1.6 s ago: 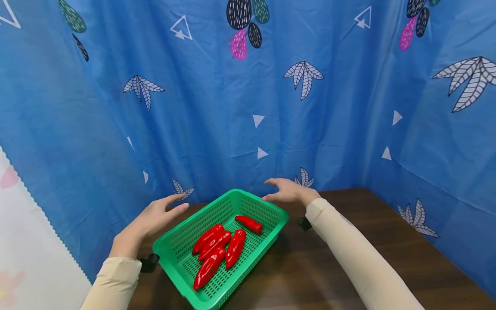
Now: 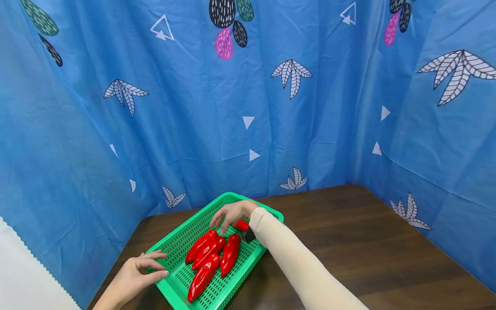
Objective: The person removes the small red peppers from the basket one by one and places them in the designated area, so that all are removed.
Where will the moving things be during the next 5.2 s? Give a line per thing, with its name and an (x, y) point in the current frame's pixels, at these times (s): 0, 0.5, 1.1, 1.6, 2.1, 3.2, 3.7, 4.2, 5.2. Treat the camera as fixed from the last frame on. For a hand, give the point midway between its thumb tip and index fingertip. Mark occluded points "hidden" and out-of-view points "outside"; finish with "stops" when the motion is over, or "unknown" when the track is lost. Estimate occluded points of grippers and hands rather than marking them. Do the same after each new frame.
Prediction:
small red pepper: (209, 251) (209, 251) (209, 251) (213, 259) (210, 267) (210, 268) (209, 269) (205, 269) (209, 255)
left hand: (164, 273) (163, 276) (163, 282) (163, 285) stops
right hand: (214, 233) (217, 239) (218, 246) (219, 250) (217, 259) (220, 258) (220, 258) (215, 257) (214, 241)

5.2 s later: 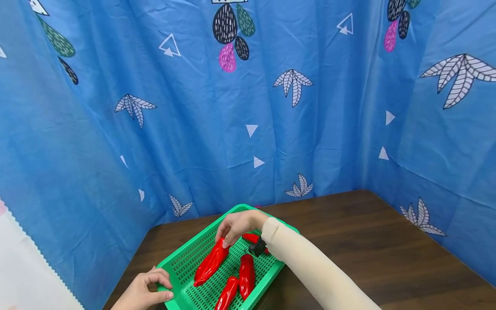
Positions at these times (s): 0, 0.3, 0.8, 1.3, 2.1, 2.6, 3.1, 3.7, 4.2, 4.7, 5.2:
small red pepper: (213, 263) (214, 258) (222, 250) (232, 240) (250, 232) (267, 237) (279, 230) (291, 226) (302, 223) (303, 225) (308, 227)
right hand: (218, 248) (218, 244) (230, 232) (243, 227) (260, 219) (276, 222) (287, 214) (297, 206) (306, 201) stops

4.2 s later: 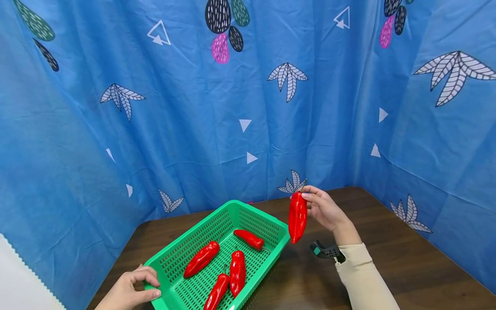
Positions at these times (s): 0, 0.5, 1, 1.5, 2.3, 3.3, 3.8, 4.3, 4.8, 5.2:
small red pepper: (298, 216) (299, 220) (303, 223) (308, 224) (307, 234) (307, 238) stops
right hand: (302, 195) (300, 198) (300, 199) (304, 203) (303, 214) (303, 220) stops

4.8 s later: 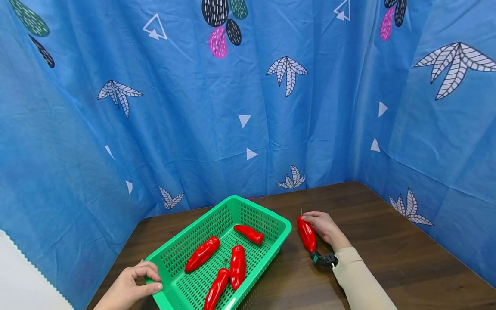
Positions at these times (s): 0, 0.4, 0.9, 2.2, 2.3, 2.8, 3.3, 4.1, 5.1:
right hand: (304, 219) (305, 217) (307, 212) (287, 200) (283, 198) (258, 192) (238, 204) (233, 223) (239, 239)

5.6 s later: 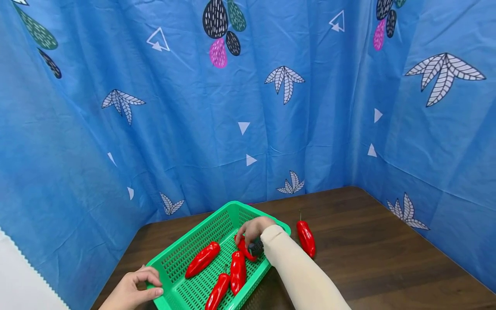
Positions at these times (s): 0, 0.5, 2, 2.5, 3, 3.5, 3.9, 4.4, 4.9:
small red pepper: (246, 247) (246, 249) (235, 236) (231, 230) (232, 222) (246, 215) (256, 210) (263, 214) (282, 214)
right hand: (241, 249) (241, 250) (228, 237) (225, 230) (227, 221) (241, 214) (252, 208) (260, 210) (282, 211)

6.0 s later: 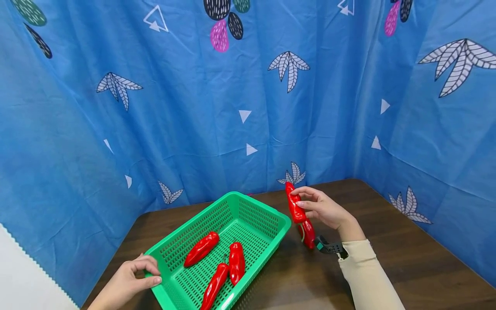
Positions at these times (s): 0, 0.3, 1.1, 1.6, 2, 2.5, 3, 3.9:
small red pepper: (295, 203) (297, 204) (303, 203) (309, 202) (313, 200) (313, 203) (314, 207) (319, 213)
right hand: (295, 201) (296, 201) (300, 201) (310, 201) (311, 201) (312, 204) (314, 204) (319, 209)

